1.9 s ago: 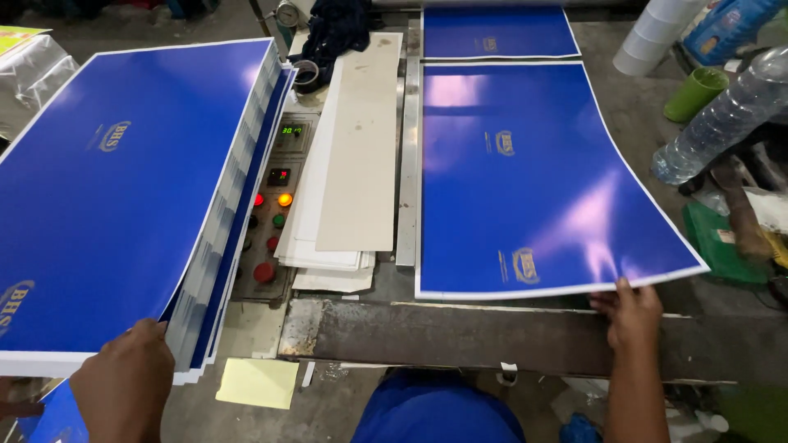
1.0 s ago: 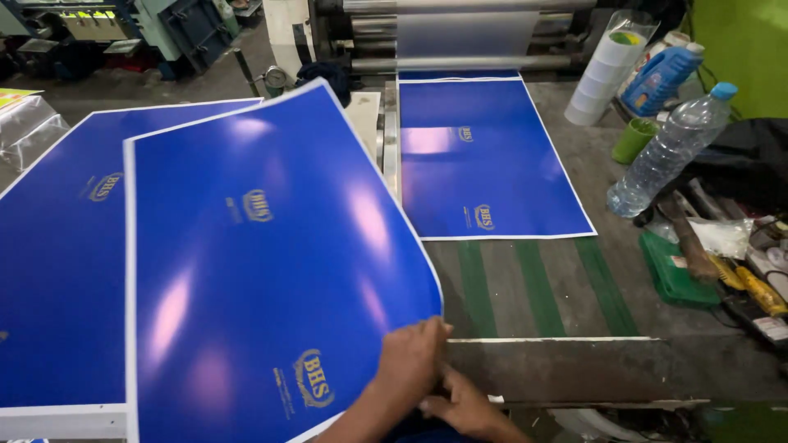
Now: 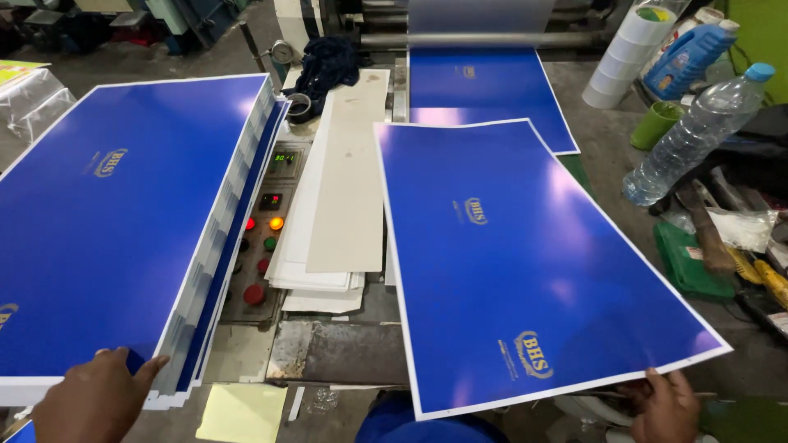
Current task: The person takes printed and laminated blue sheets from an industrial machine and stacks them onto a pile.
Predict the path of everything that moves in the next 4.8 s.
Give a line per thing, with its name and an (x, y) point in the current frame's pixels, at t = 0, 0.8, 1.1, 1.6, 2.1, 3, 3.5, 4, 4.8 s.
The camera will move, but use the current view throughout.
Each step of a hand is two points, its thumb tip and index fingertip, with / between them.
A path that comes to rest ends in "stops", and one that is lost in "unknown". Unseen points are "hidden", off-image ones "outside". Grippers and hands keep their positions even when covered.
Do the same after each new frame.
blue printed sheet: (517, 258) (495, 230) (487, 199) (440, 73) stops
blue printed sheet: (117, 215) (159, 209) (165, 205) (121, 205) (252, 247) (517, 241) (523, 248) (509, 225) (438, 79)
blue printed sheet: hidden hidden hidden (262, 226) (262, 226) (165, 243) (173, 218) (179, 217) (357, 221)
left hand: (164, 358)/(119, 385) (262, 318)/(239, 336) (272, 302)/(248, 323) (184, 294)/(180, 311) (444, 334)/(431, 334) (263, 358)/(263, 320) (242, 293)/(238, 290) (253, 287)/(249, 284) (439, 343)/(431, 323)
right hand: (646, 369)/(644, 351) (657, 393)/(658, 374) (614, 328)/(616, 317) (577, 302)/(581, 288) (421, 389)/(413, 361) (644, 362)/(647, 353) (652, 385)/(650, 378) (616, 338)/(620, 330) (471, 344)/(466, 329)

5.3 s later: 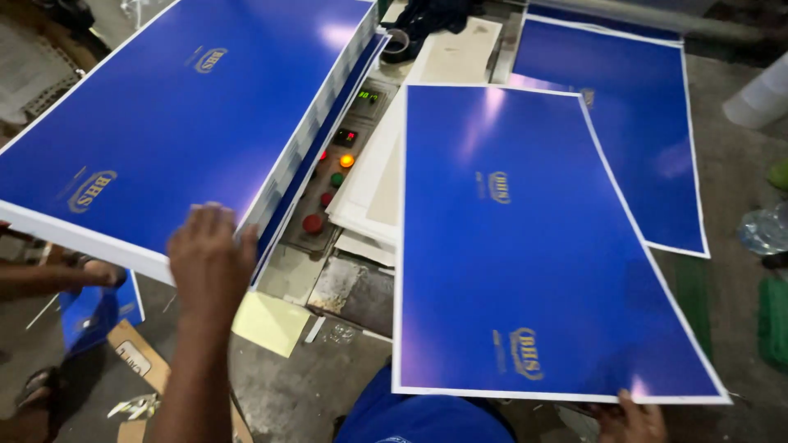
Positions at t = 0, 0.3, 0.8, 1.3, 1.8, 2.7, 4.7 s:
blue printed sheet: (523, 246) (581, 251) (626, 278) (632, 260) (618, 217) (657, 52) (657, 52)
blue printed sheet: (185, 123) (185, 123) (210, 99) (302, 151) (302, 157) (313, 179) (647, 268)
left hand: (254, 229)/(237, 220) (233, 238)/(195, 249) (208, 189)/(193, 212) (383, 247)/(380, 245) (390, 250)/(383, 249) (424, 287)/(420, 270) unknown
right hand: (621, 393)/(630, 372) (666, 405)/(676, 385) outside/(719, 428) (686, 436)/(692, 423) (661, 372)/(670, 362) (573, 332)/(575, 315) outside/(713, 440)

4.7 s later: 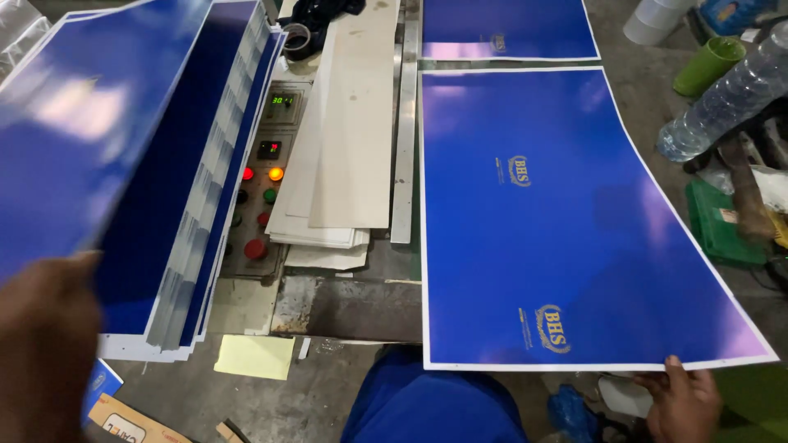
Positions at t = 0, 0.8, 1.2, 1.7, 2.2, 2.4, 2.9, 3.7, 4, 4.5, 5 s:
blue printed sheet: (554, 221) (518, 28) (518, 28) (518, 28) (518, 28) (518, 28) (518, 28) (518, 28) (518, 28) (518, 28) hidden
blue printed sheet: hidden (162, 225) (286, 242) (426, 250) (533, 227) (566, 232) (569, 223) (512, 130) stops
blue printed sheet: (166, 185) (166, 185) (166, 185) (166, 185) (166, 185) (94, 147) (128, 178) (97, 169) (147, 187) (291, 211) (438, 216)
right hand: (669, 354)/(667, 345) (582, 294)/(582, 278) (462, 344)/(461, 326) (574, 319)/(573, 311) (660, 339)/(661, 327) (674, 351)/(674, 340) (677, 361)/(676, 353) (628, 289)/(638, 277) (568, 309)/(567, 290) (458, 322)/(462, 317) (576, 306)/(576, 297)

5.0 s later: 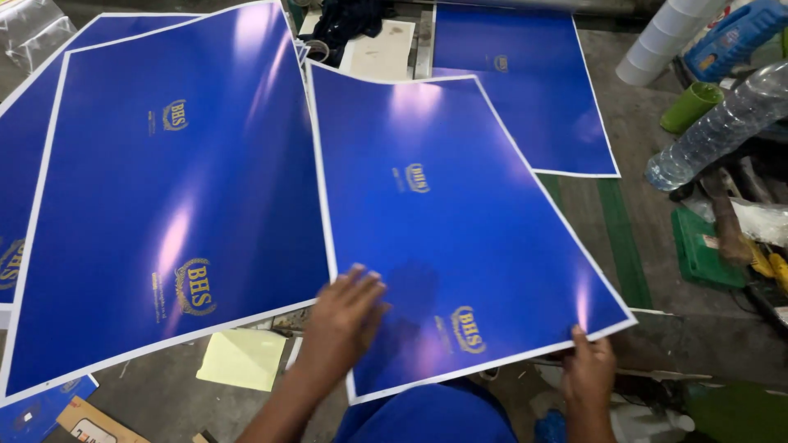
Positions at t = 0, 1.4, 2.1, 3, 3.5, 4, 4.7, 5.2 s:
blue printed sheet: (443, 234) (539, 206) (525, 156) (496, 62) stops
blue printed sheet: (172, 197) (195, 186) (179, 192) (310, 197) (449, 210) (534, 230) (536, 195) (495, 50)
blue printed sheet: (22, 148) (22, 148) (22, 148) (22, 148) (22, 148) (22, 148) (131, 153) (96, 142)
left hand: (388, 313)/(384, 286) (303, 274)/(301, 261) (293, 284)/(290, 268) (431, 323)/(427, 295) (273, 269)/(278, 265) (172, 289)/(146, 307) (136, 276)/(121, 303) (126, 268)/(139, 263)
right hand: (575, 327)/(576, 318) (637, 320)/(638, 313) (612, 242)/(612, 239) (445, 298)/(436, 293) (577, 314)/(578, 303) (686, 349)/(688, 339) (622, 313)/(624, 307) (592, 302)/(608, 287)

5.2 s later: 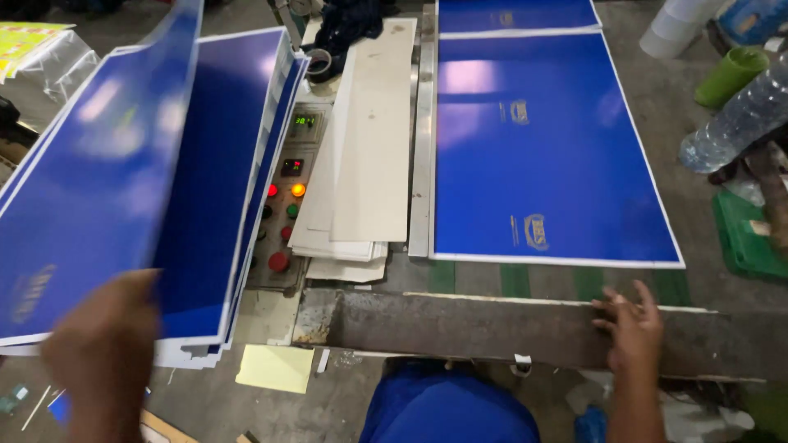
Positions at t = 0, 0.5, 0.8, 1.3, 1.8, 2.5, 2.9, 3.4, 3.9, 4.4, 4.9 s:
blue printed sheet: (92, 178) (287, 228) (375, 211) (508, 223) (572, 235) (549, 208) (517, 186) (475, 127) stops
blue printed sheet: (215, 185) (215, 185) (215, 185) (215, 185) (114, 197) (163, 195) (141, 201) (120, 213) (252, 241) (396, 209) (516, 220)
left hand: (139, 292)/(152, 286) (462, 319)/(456, 316) (510, 403)/(505, 373) (251, 302)/(218, 299) (172, 281)/(155, 297) (262, 287)/(245, 300) (263, 295)/(250, 303) (241, 298)/(235, 295) (468, 321)/(463, 304) (427, 359)/(426, 341) (286, 337)/(256, 291)
right hand: (613, 297)/(631, 280) (446, 357)/(441, 333) (514, 333)/(510, 328) (661, 336)/(672, 327) (747, 364)/(753, 350) (678, 344)/(679, 337) (658, 297)/(662, 286) (626, 240)/(633, 237) (440, 344)/(439, 316) (549, 315)/(549, 307) (677, 356)/(683, 337)

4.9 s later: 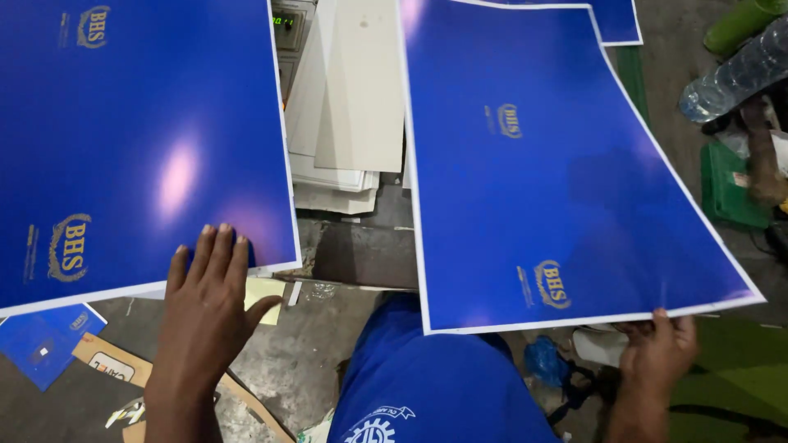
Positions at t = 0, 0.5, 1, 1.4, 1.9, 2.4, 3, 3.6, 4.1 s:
blue printed sheet: (542, 172) (570, 171) (561, 117) outside stops
blue printed sheet: (129, 141) (131, 146) (100, 136) (71, 130) (249, 188) (453, 148) (591, 174) (572, 181) (543, 128)
blue printed sheet: hidden hidden hidden (242, 185) (242, 185) (242, 185) (146, 128) stops
left hand: (276, 287)/(239, 237) (231, 250)/(224, 245) (170, 232)/(185, 248) (86, 244)/(120, 289) (445, 269)/(441, 256) (488, 326)/(489, 303) (288, 261)/(279, 220) (281, 224)/(274, 224) (289, 228)/(282, 219)
right hand: (658, 308)/(667, 291) (665, 326)/(669, 316) (637, 240)/(639, 231) (618, 258)/(635, 243) (474, 288)/(471, 261) (500, 278)/(504, 263) (654, 306)/(657, 303) (637, 319)/(636, 316) (609, 250)/(607, 247)

